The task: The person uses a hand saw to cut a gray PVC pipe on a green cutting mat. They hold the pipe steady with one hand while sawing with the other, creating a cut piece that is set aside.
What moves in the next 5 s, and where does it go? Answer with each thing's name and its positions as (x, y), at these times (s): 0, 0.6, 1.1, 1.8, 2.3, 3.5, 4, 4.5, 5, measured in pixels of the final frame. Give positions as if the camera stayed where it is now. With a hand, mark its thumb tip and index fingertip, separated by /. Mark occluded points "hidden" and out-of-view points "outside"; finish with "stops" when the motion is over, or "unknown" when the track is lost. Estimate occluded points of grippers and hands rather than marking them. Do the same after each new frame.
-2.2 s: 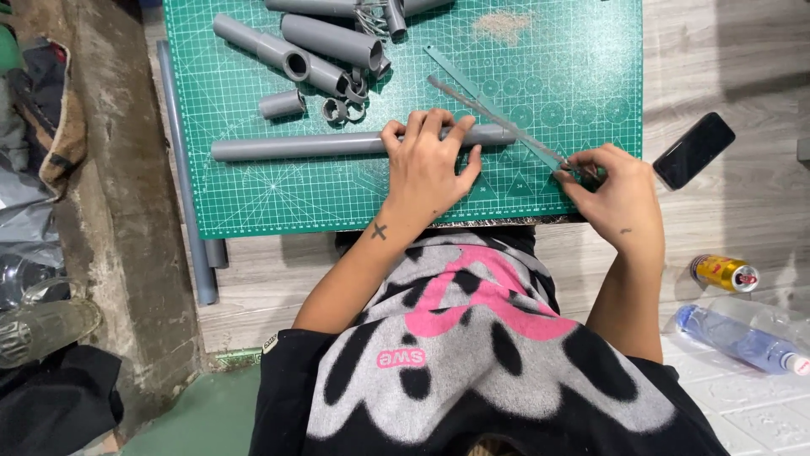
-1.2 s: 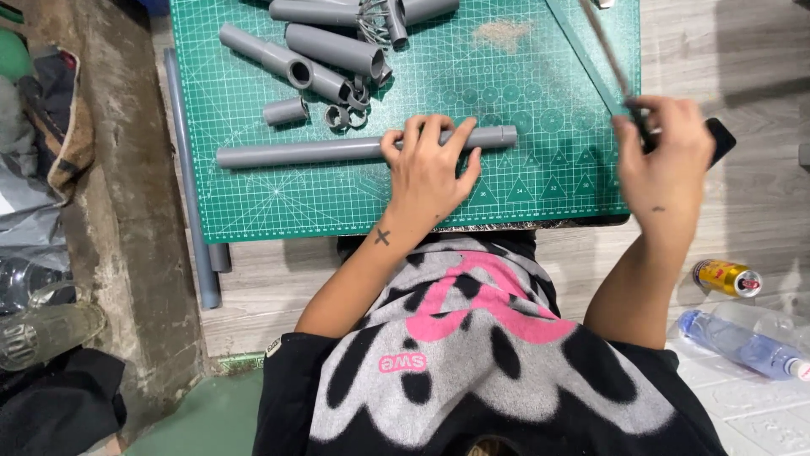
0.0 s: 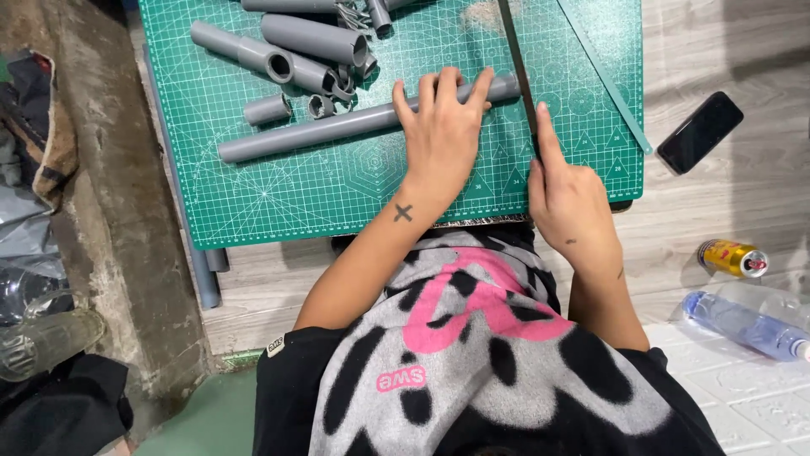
black hand saw: (526, 101) (517, 100) (514, 118) (520, 131) (528, 151) (526, 160) (549, 175) (530, 168) (522, 168)
right hand: (538, 167)/(545, 106) (523, 168)/(533, 100) (527, 194)/(529, 121) (536, 206)/(538, 134) (543, 219)/(545, 151) (544, 235)/(528, 163) (571, 242)/(563, 173) (549, 241)/(548, 170) (531, 239)/(535, 172)

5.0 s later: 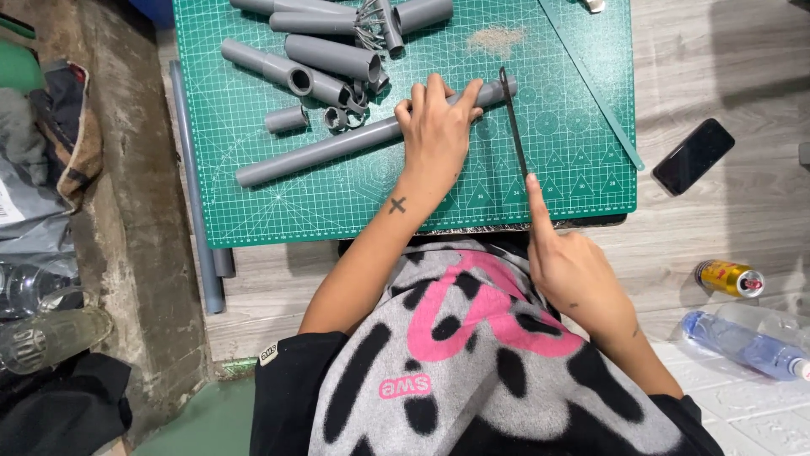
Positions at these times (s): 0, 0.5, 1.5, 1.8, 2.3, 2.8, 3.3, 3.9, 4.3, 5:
long gray PVC pipe: (377, 133) (376, 133) (379, 139) (380, 141) (380, 141) (383, 147) stops
black hand saw: (525, 172) (544, 170) (551, 172) (555, 171) (562, 175) (565, 176) (565, 177) (571, 177) (559, 139) (526, 141)
right hand: (534, 240)/(537, 176) (563, 229)/(559, 165) (575, 225)/(561, 166) (582, 223)/(567, 166) (594, 222)/(575, 169) (599, 227)/(580, 178) (595, 232)/(582, 177) (600, 235)/(588, 173) (579, 209)/(576, 148) (544, 197)/(539, 136)

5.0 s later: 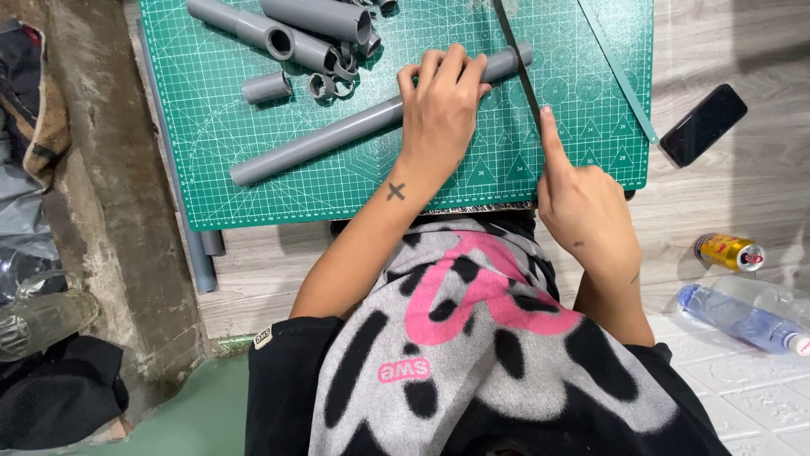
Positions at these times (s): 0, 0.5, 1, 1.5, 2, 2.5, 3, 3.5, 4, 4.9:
long gray PVC pipe: (381, 115) (382, 114) (382, 121) (381, 122) (379, 119) (364, 109) (363, 104) (363, 99) (360, 108) (358, 112)
black hand saw: (535, 111) (534, 109) (535, 113) (536, 113) (534, 111) (523, 106) (525, 101) (522, 98) (518, 110) (514, 102)
left hand: (482, 81)/(481, 58) (488, 77)/(482, 59) (482, 84)/(484, 57) (493, 89)/(497, 67) (483, 90)/(507, 59) (495, 83)/(488, 65) (472, 83)/(485, 49) (468, 88)/(482, 40) (469, 93)/(479, 50) (470, 80)/(477, 53)
right hand: (552, 175)/(551, 107) (552, 172)/(552, 105) (548, 176)/(555, 113) (554, 178)/(555, 115) (550, 177)/(553, 114) (537, 176)/(546, 107) (539, 171)/(548, 100) (533, 167)/(544, 97) (531, 187)/(540, 115) (533, 176)/(532, 105)

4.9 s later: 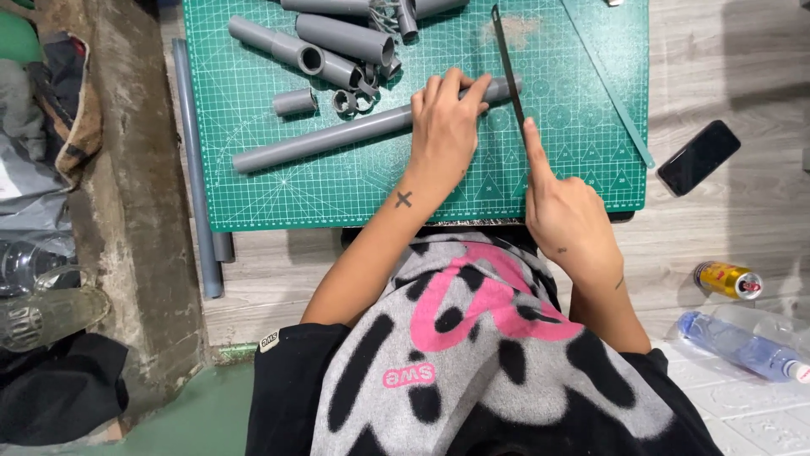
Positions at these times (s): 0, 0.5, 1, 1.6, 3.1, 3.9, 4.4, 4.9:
black hand saw: (520, 118) (527, 150) (528, 141) (530, 138) (536, 143) (529, 137) (539, 159) (539, 160)
left hand: (480, 100)/(487, 76) (476, 96)/(480, 69) (478, 96)/(481, 70) (481, 97)/(481, 73) (493, 102)/(498, 75) (493, 106)/(496, 79) stops
right hand: (537, 185)/(536, 120) (544, 217)/(546, 154) (547, 207)/(546, 143) (546, 192)/(537, 134) (549, 197)/(544, 136) (540, 189)/(536, 125) (552, 219)/(547, 154) (555, 210)/(548, 151)

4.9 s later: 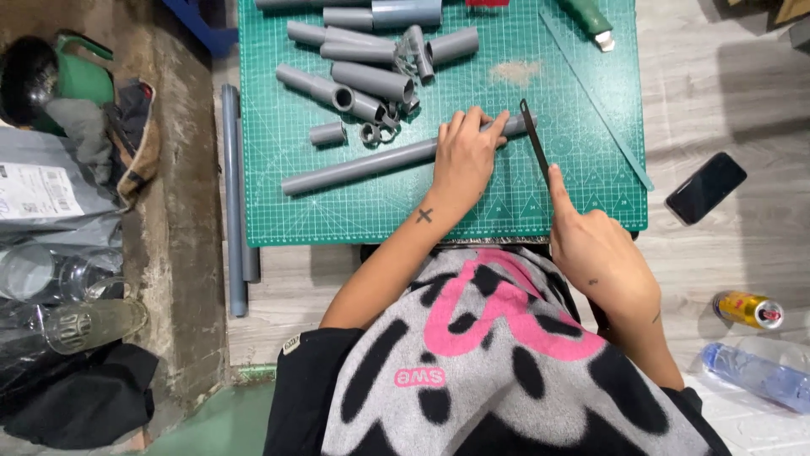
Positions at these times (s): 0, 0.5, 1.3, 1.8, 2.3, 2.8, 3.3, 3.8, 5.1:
left hand: (506, 136)/(507, 115) (502, 131)/(502, 110) (496, 126)/(501, 104) (497, 131)/(502, 108) (498, 131)/(500, 108) (499, 127)/(495, 105) (497, 132)/(496, 103) (490, 128)/(489, 105) (491, 125)/(493, 107)
right hand: (565, 223)/(557, 169) (567, 233)/(558, 175) (560, 224)/(561, 163) (582, 225)/(571, 174) (580, 221)/(573, 172) (559, 228)/(560, 171) (562, 215)/(562, 156) (559, 218)/(557, 156) (557, 222)/(555, 161)

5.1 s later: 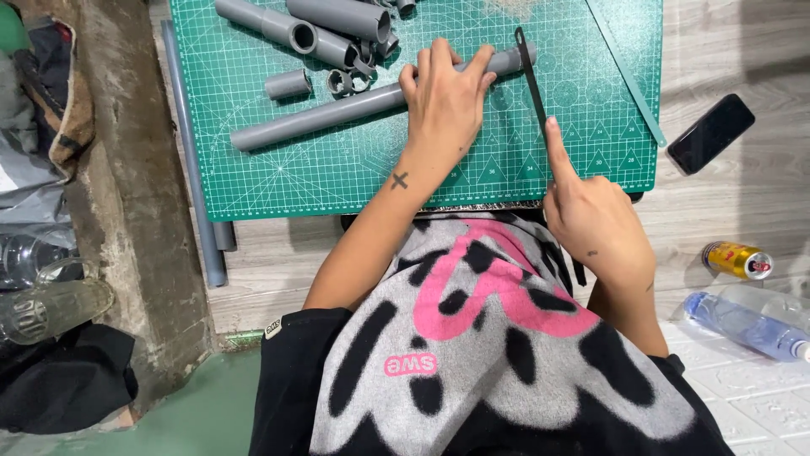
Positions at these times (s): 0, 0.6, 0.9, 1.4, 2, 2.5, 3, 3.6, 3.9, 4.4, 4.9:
long gray PVC pipe: (383, 98) (381, 98) (380, 99) (383, 98) (384, 101) (383, 101) (383, 100) (385, 102) (385, 107) (385, 114) (388, 120)
black hand saw: (543, 124) (543, 130) (555, 132) (532, 135) (580, 113) (532, 140) (590, 121) (549, 136) (566, 128) (555, 132) (567, 125)
left hand: (486, 71)/(489, 48) (489, 72)/(484, 49) (490, 72)/(483, 50) (489, 77)/(473, 43) (490, 77)/(470, 35) (485, 83)/(466, 45) (486, 82)/(459, 31) (491, 74)/(474, 58) (484, 84)/(478, 62) (502, 84)/(490, 50) (494, 83)/(493, 53)
right hand: (558, 189)/(560, 119) (557, 192)/(562, 125) (570, 193)/(569, 127) (554, 189)/(546, 124) (587, 173)/(597, 103) (556, 194)/(544, 130) (592, 173)/(601, 109) (564, 182)/(561, 124) (574, 173)/(578, 114) (569, 180)/(569, 120) (581, 178)/(579, 120)

